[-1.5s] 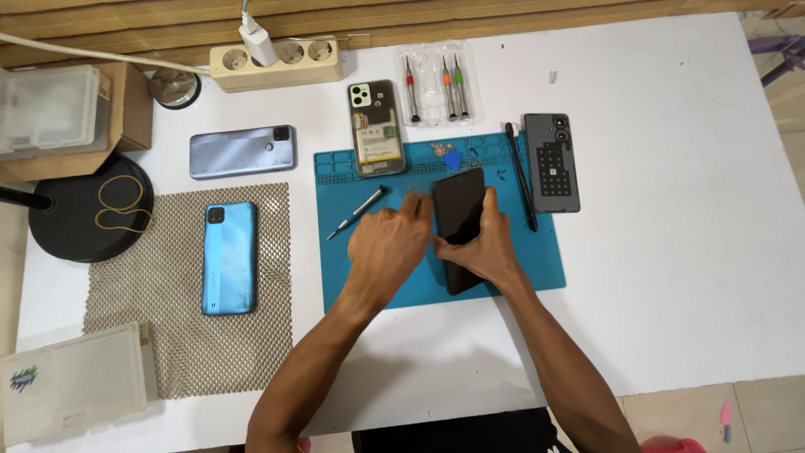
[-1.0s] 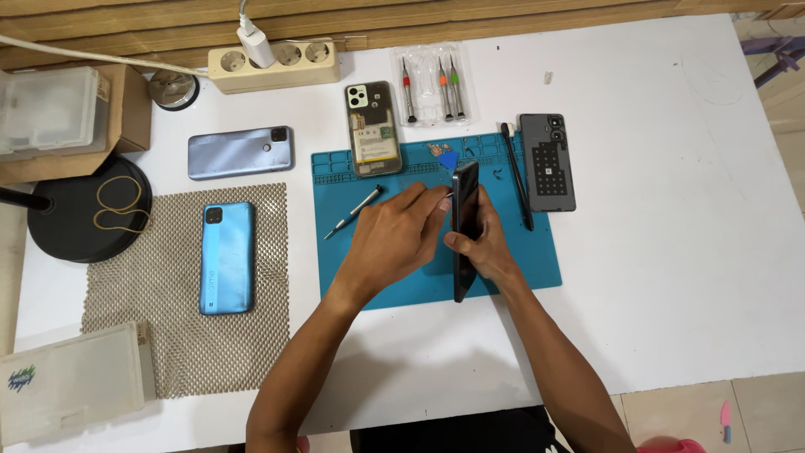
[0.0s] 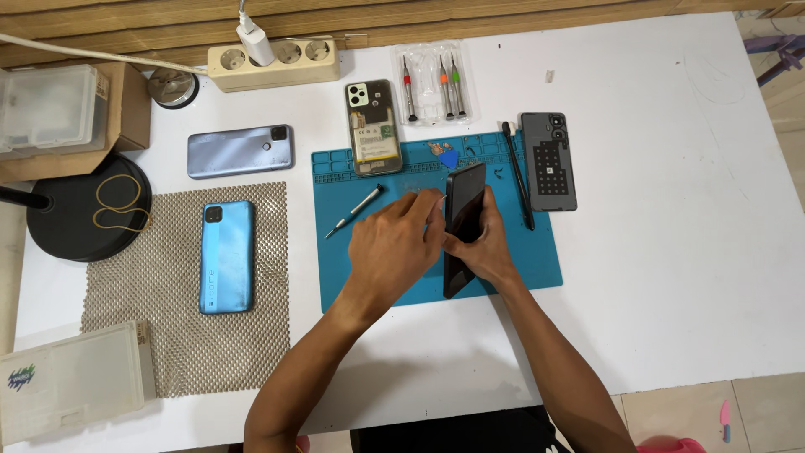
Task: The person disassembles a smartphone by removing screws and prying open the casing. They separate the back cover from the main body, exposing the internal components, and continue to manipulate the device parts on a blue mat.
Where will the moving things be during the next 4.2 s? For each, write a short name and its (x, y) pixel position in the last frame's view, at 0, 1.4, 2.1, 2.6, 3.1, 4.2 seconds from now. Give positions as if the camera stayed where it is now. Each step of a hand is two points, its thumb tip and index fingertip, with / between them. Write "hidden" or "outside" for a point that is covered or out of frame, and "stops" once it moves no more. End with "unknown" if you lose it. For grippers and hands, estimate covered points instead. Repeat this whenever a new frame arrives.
left hand: (438, 206)/(434, 205) (445, 212)/(445, 207) (430, 222)/(425, 222) (448, 218)/(448, 215) (448, 216)/(443, 216) (423, 224)/(413, 234)
right hand: (439, 240)/(458, 196) (448, 246)/(456, 211) (439, 249)/(464, 205) (449, 252)/(456, 213) (450, 251)/(456, 211) (441, 253)/(467, 208)

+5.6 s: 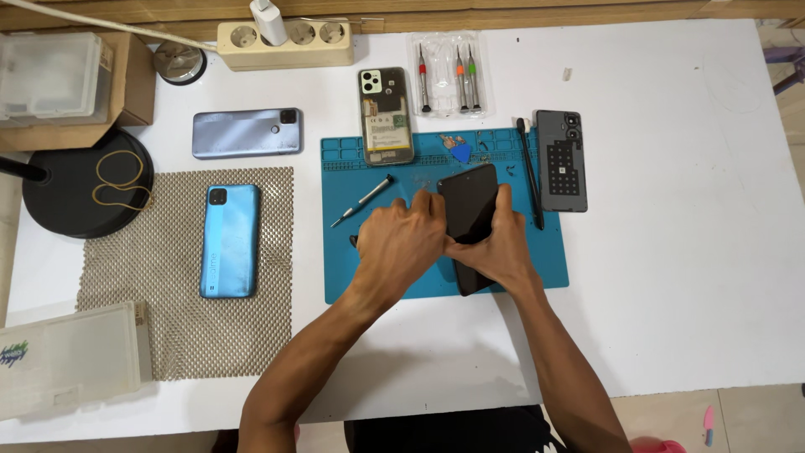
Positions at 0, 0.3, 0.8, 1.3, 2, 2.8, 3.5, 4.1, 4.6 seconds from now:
yellow and silver screwdriver: (398, 221) hidden hidden hidden hidden (397, 229) (422, 224) (399, 232) (414, 220)
left hand: (422, 224)/(417, 216) (435, 214)/(421, 219) (446, 204)/(445, 200) (435, 213)/(431, 214) (450, 215)/(451, 209) (447, 241)/(423, 229) (451, 223)/(458, 210) (424, 233)/(425, 222) (444, 220)/(454, 203)
right hand: (439, 238)/(482, 198) (445, 240)/(481, 199) (451, 238)/(462, 201) (446, 244)/(466, 201) (457, 245)/(469, 201) (448, 247)/(483, 201) (467, 246)/(471, 215) (452, 250)/(485, 202) (466, 247)/(476, 211)

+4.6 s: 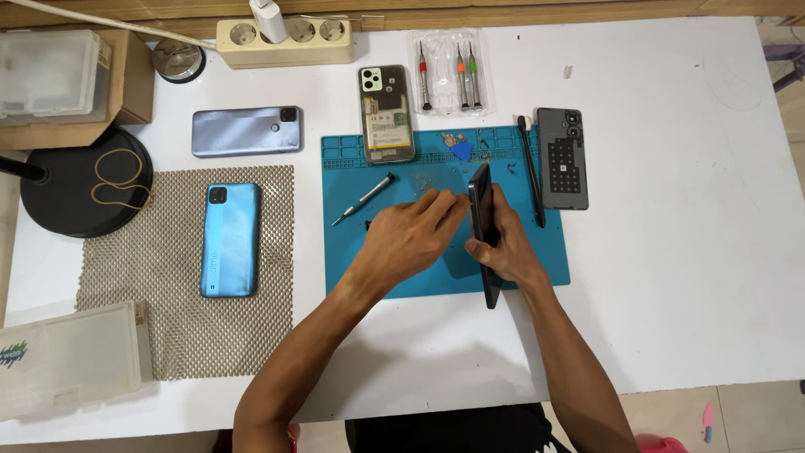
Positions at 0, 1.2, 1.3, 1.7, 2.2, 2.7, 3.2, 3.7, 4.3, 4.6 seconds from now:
black smartphone: (485, 234) (481, 230) (480, 230) (479, 228) (472, 231) (478, 230) (477, 229) (478, 219) (482, 213) (483, 213)
yellow and silver screwdriver: (415, 218) (426, 217) (425, 216) (424, 216) hidden hidden hidden (358, 198) (328, 197) (325, 193)
left hand: (445, 218)/(456, 200) (455, 202)/(439, 224) (453, 202)/(438, 227) (453, 202)/(436, 218) (439, 215)/(424, 232) (449, 198)/(435, 211) (450, 197)/(437, 213) (381, 180)/(389, 176) (361, 183)/(346, 174) (431, 180)/(430, 171)
right hand: (467, 245)/(478, 209) (464, 232)/(476, 211) (463, 235)/(476, 211) (461, 233)/(472, 204) (450, 239)/(474, 205) (459, 237)/(469, 207) (456, 238)/(467, 202) (447, 224)/(479, 191) (448, 215)/(489, 188) (448, 215)/(489, 185)

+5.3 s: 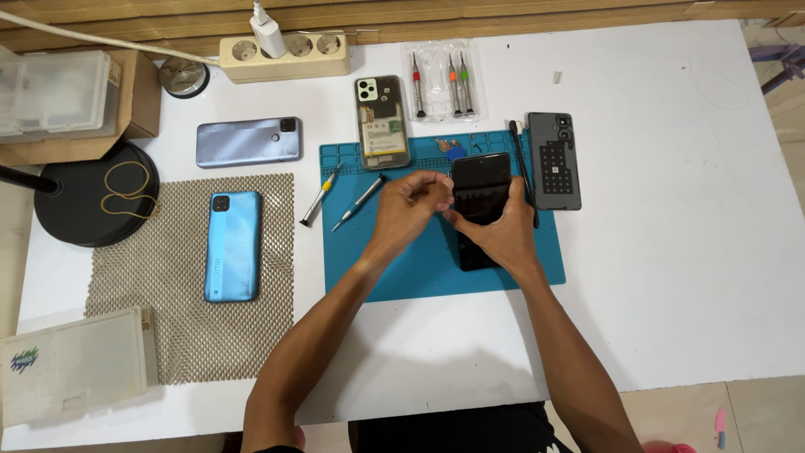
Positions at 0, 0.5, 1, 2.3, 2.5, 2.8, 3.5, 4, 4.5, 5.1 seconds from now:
black smartphone: (483, 211) (483, 228) (493, 232) (495, 210) (495, 210) (546, 197) (569, 188) (496, 213) (517, 207) (483, 252)
SIM card tray: hidden hidden hidden hidden (460, 175) (429, 171) (435, 145) (397, 141) (391, 140) hidden
left hand: (446, 185)/(450, 185) (453, 192)/(458, 167) (467, 198)/(469, 170) (455, 178)/(458, 165) (451, 175)/(454, 167) (427, 164)/(429, 158) (429, 146)/(427, 141) (388, 146)/(386, 141) (375, 142)/(376, 137) (519, 144)/(525, 146)
right hand: (447, 216)/(490, 184) (465, 218)/(463, 206) (487, 212)/(462, 224) (461, 214)/(503, 175) (464, 216)/(506, 179) (511, 185)/(559, 175) (535, 177)/(581, 172) (460, 215)/(503, 181) (479, 206)/(527, 183) (460, 284)/(482, 219)

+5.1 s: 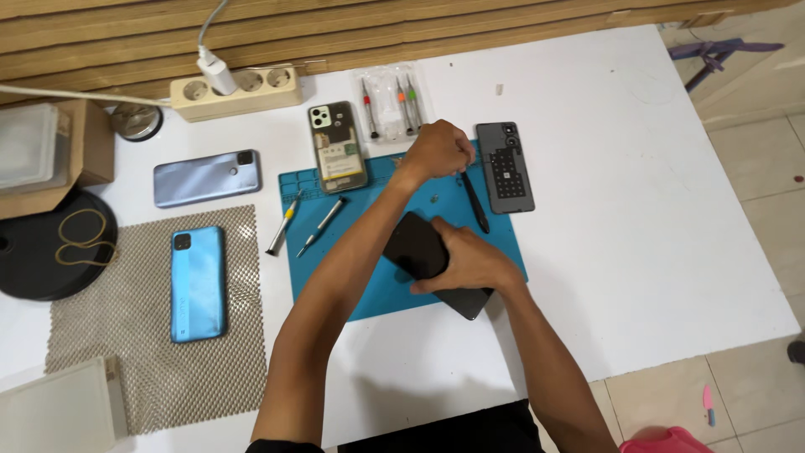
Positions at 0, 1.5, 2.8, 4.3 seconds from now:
black smartphone: (438, 264) (486, 215) (442, 224) (425, 232)
left hand: (462, 158)/(468, 159) (406, 269)/(401, 268) (443, 250)/(436, 232) (377, 256)/(376, 228)
right hand: (417, 298)/(435, 233) (458, 211)/(486, 186) (435, 201)/(439, 193) (453, 209)/(449, 200)

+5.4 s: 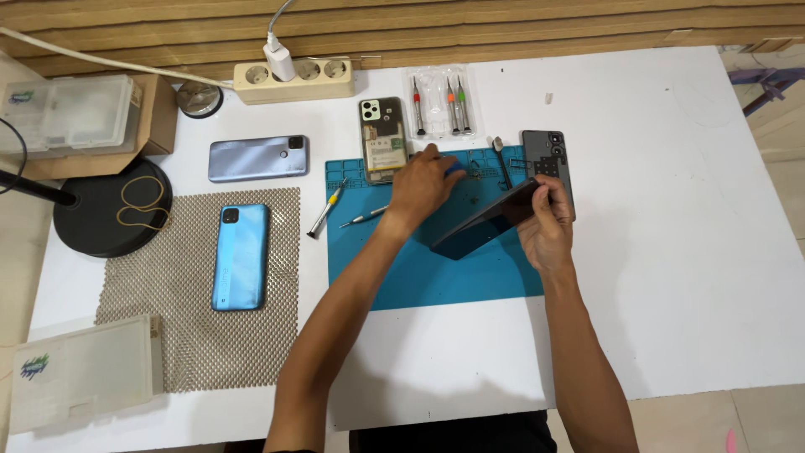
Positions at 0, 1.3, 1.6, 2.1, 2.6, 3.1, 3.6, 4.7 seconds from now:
black smartphone: (491, 219) (480, 227) (480, 223) (478, 222) (478, 223) (477, 226) (478, 229) (485, 227)
blue pry pick: (454, 166) (479, 195) (475, 190) (474, 192) (474, 191) (472, 193) (471, 195) (479, 204)
left hand: (462, 175)/(455, 164) (479, 202)/(482, 186) (475, 199)/(477, 182) (473, 198)/(471, 184) (476, 196)/(473, 183) (471, 200)/(474, 185) (472, 201)/(473, 191) (476, 208)/(473, 196)
right hand: (539, 189)/(532, 182) (513, 201)/(503, 196) (508, 201)/(500, 194) (479, 211)/(495, 194) (474, 212)/(486, 197) (478, 212)/(489, 197) (480, 219)/(491, 205) (482, 219)/(499, 206)

